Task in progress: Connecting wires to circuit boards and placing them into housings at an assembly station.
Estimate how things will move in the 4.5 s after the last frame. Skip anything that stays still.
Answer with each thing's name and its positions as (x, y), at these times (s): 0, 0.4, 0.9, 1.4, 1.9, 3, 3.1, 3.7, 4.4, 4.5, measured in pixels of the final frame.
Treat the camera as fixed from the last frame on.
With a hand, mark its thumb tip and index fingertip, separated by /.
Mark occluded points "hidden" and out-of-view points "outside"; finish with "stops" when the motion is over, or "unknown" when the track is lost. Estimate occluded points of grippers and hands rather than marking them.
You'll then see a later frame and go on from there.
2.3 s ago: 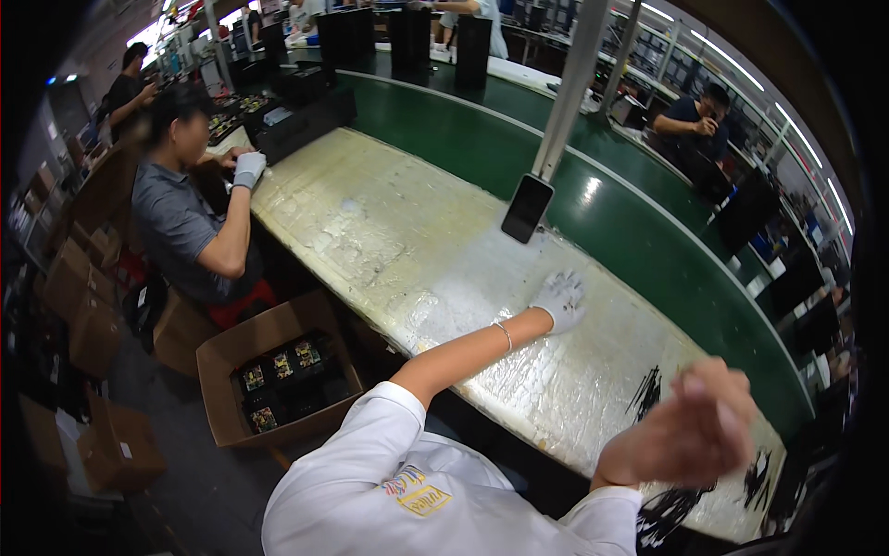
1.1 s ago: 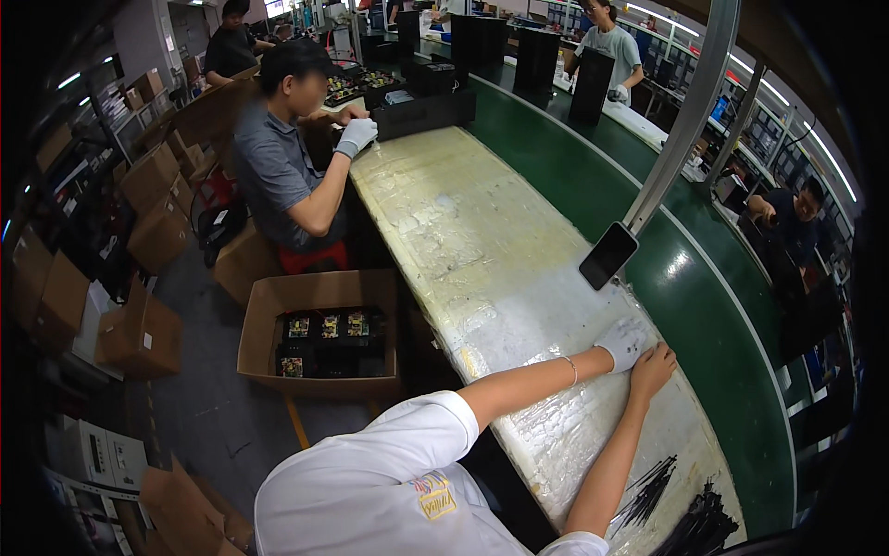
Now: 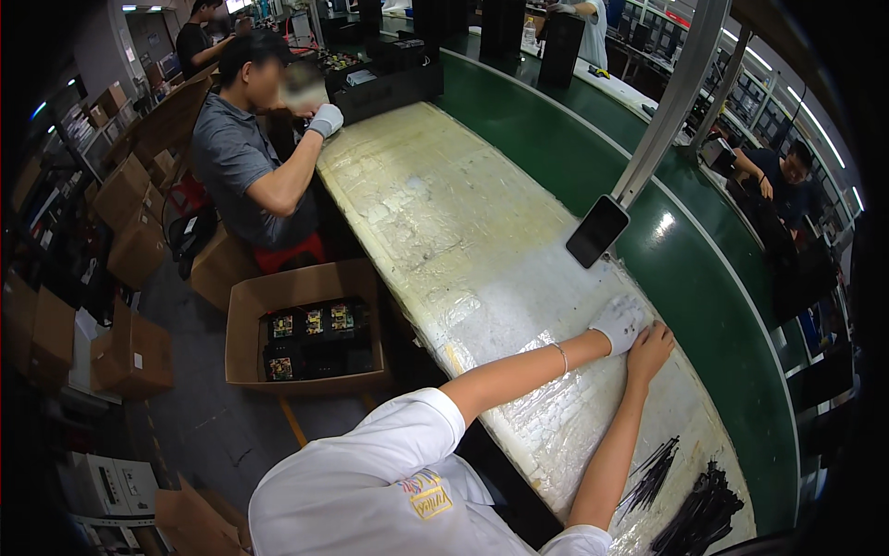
black plastic housing with metal heatsink: (389, 89) (389, 89) (389, 89) (389, 89) (427, 286) (643, 377) stops
black ribbed cover with circuit board: hidden (405, 63) (405, 63) (405, 63) (411, 247) (573, 471) (565, 466) (544, 470) (535, 463) (535, 463)
black power cord with white connector: hidden hidden hidden hidden hidden hidden hidden (701, 534) (722, 537) (724, 519)
left hand: (640, 327)/(638, 315) (639, 328)/(638, 316) (645, 313)/(650, 264) (346, 151)/(338, 118) (369, 229)/(384, 216) (516, 424)/(525, 423) (501, 421)/(512, 422) (477, 459)/(506, 423) (584, 484)/(611, 475) (654, 487)/(675, 476)
right hand: (648, 330)/(657, 322) (647, 330)/(656, 323) (654, 320)/(665, 310) (430, 246)/(472, 208) (478, 352)/(493, 303) (585, 503)/(598, 490) (580, 502)/(590, 488) (704, 536)/(706, 543) (732, 535)/(721, 536) (739, 520)/(720, 514)

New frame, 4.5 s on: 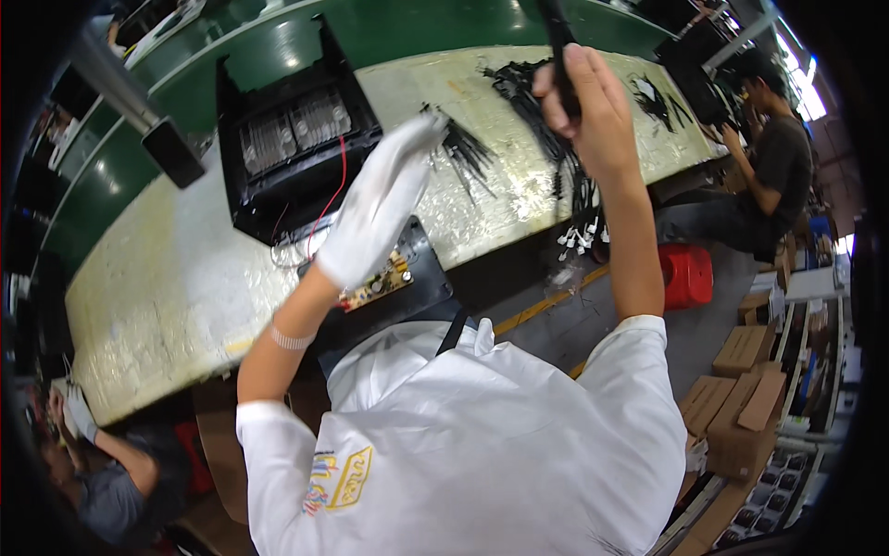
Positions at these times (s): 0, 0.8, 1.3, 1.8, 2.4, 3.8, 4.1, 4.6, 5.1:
black power cord with white connector: (565, 76) (309, 143) (355, 162) (345, 142) (333, 134) stops
black cable tie: hidden hidden hidden hidden (423, 140) (388, 202) (398, 198) (394, 194) (412, 189)
left hand: (416, 161)/(429, 125) outside/(232, 10) (307, 5)/(307, 19) (297, 76)/(281, 79) (374, 218)/(373, 209) (375, 203)/(378, 193) (372, 216)/(385, 184) (375, 221)/(392, 196) (386, 207)/(395, 192)
right hand: (566, 53)/(540, 77) (400, 222)/(381, 224) (401, 235)/(401, 230) (440, 180)/(441, 175) (422, 149)/(430, 152) (393, 211)/(390, 199) (403, 206)/(403, 197) (401, 206)/(401, 197) (425, 194)/(427, 192)

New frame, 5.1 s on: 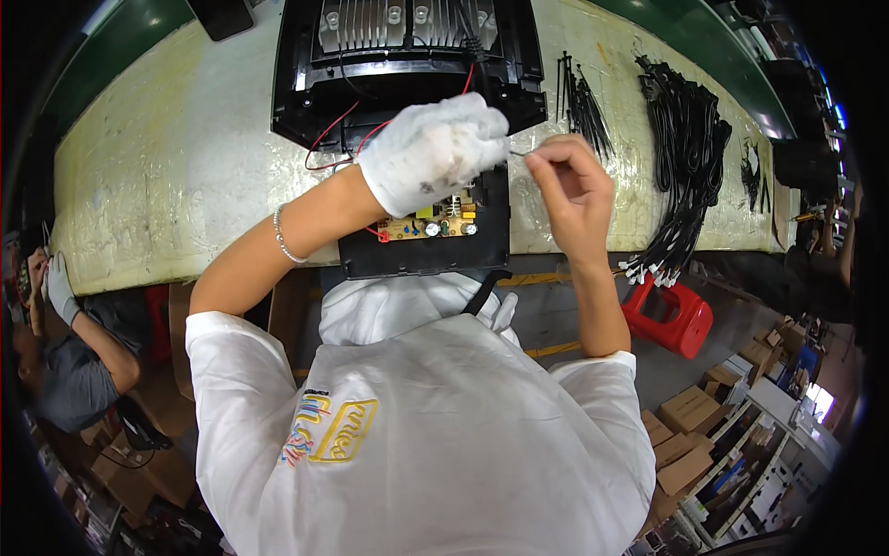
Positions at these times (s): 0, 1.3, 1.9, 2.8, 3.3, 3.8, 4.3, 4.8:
black ribbed cover with circuit board: (425, 222) (425, 222) (465, 233) (465, 216) (462, 214) (458, 207) (461, 205) (467, 222)
left hand: (480, 160)/(502, 150) (387, 307)/(398, 295) (425, 245)/(392, 188) (406, 193)/(403, 163) (402, 193)/(399, 162) (405, 194)/(401, 162) (409, 196)/(403, 170) (409, 205)/(412, 184)
right hand: (529, 162)/(533, 162) (408, 140)/(342, 150) (413, 172)/(442, 127) (459, 158)/(436, 150) (448, 153)/(420, 128) (460, 150)/(428, 135) (458, 155)/(435, 144) (462, 168)/(447, 159)

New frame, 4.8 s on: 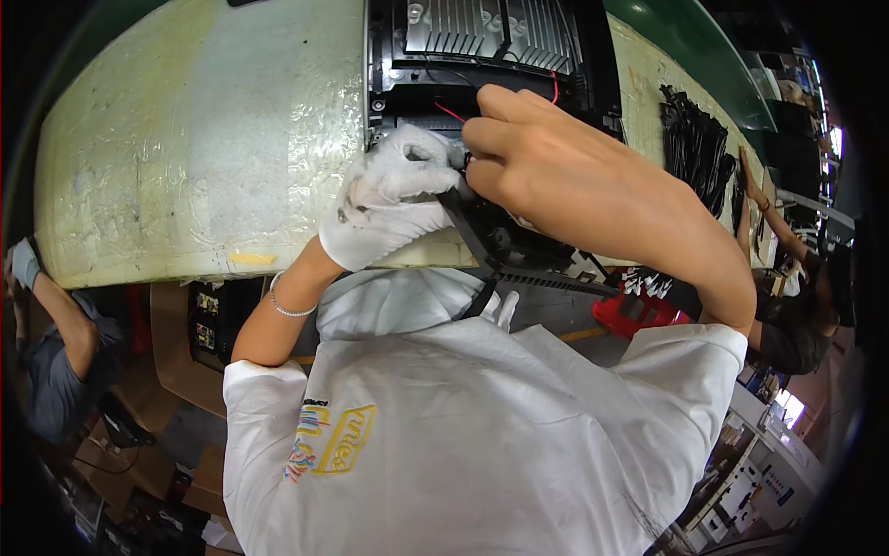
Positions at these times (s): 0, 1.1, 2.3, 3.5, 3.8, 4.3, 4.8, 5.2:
black plastic housing with metal heatsink: (489, 58) outside outside hidden hidden hidden hidden hidden
black ribbed cover with circuit board: (517, 243) outside hidden hidden hidden hidden hidden hidden
left hand: (448, 215)/(455, 195) (414, 71)/outside unknown
right hand: (520, 191)/(509, 181) (578, 32)/outside outside (345, 25)/(326, 0) (339, 18)/outside outside outside outside

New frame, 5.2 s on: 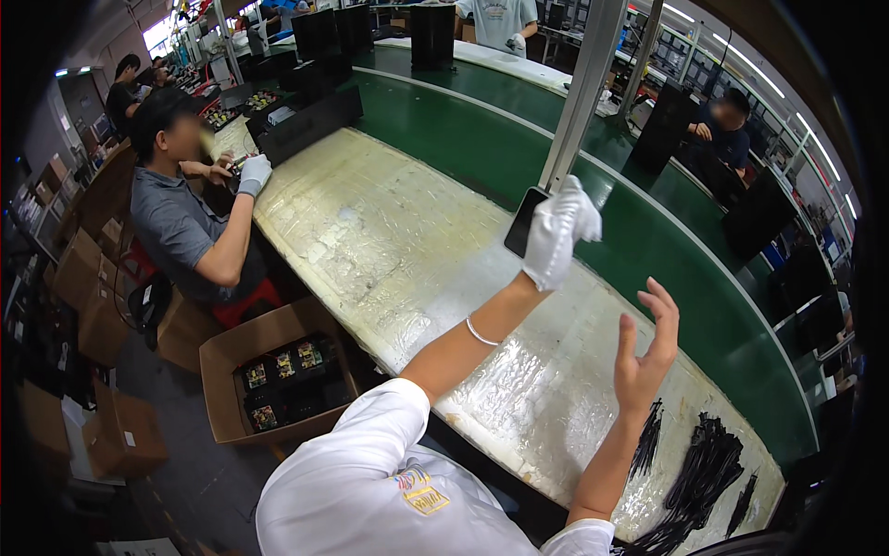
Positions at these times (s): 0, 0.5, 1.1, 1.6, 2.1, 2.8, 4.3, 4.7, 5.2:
black plastic housing with metal heatsink: (310, 125) (310, 125) (310, 125) (367, 290) (581, 362) (611, 374) stops
black ribbed cover with circuit board: hidden (306, 90) (306, 90) (331, 247) (570, 420) (608, 463) (534, 447) stops
black power cord with white connector: hidden hidden hidden hidden hidden hidden (654, 390) (629, 393) (616, 386)
left hand: (574, 187)/(583, 229) (509, 153)/(542, 204) (301, 197)/(286, 178) (320, 239)/(323, 227) (527, 381)/(523, 362) (523, 445)/(541, 444) (680, 332)/(699, 333) (701, 288)/(697, 288) (683, 326)/(683, 319)
right hand: (623, 315)/(641, 297) (626, 310)/(636, 299) (415, 284)/(437, 238) (430, 322)/(431, 294) (545, 506)/(550, 497) (621, 472)/(631, 463) (641, 447)/(622, 426) (584, 449)/(573, 440) (568, 441)/(570, 436)

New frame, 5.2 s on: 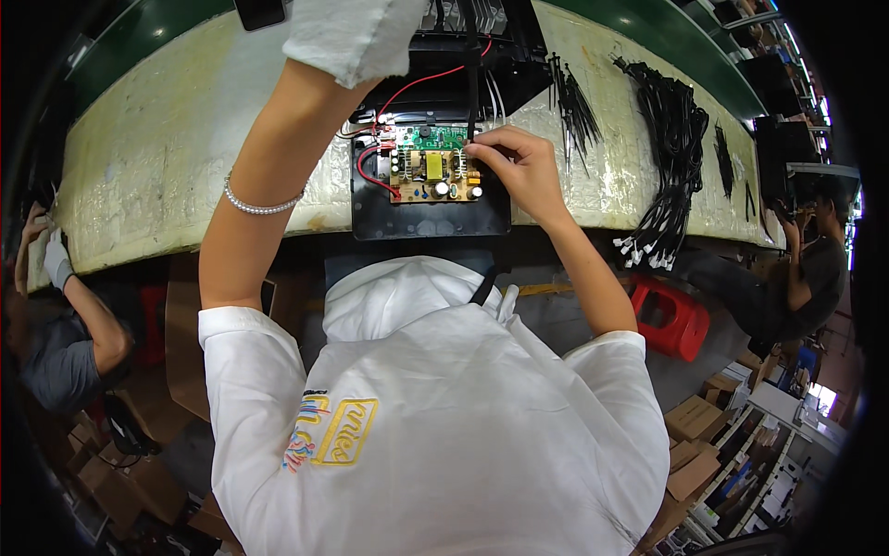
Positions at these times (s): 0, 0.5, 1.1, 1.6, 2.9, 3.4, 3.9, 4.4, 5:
black power cord with white connector: (471, 42) (485, 40) (478, 38) (437, 16) (487, 36) stops
black cable tie: hidden hidden hidden hidden (513, 119) (473, 103) (509, 125) (509, 121) (517, 128)
left hand: outside outside outside outside (492, 126)/(479, 119) (448, 113)/(443, 111) (472, 133)/(505, 116) (470, 135)/(506, 117) (483, 131)/(502, 120)
right hand: (475, 151)/(473, 144) (481, 155)/(480, 150) (481, 162)/(480, 157) (475, 168)/(479, 160) (514, 118)/(513, 125) (490, 134)/(484, 124) (512, 134)/(518, 123) (513, 134)/(519, 120) (528, 135)/(527, 133)

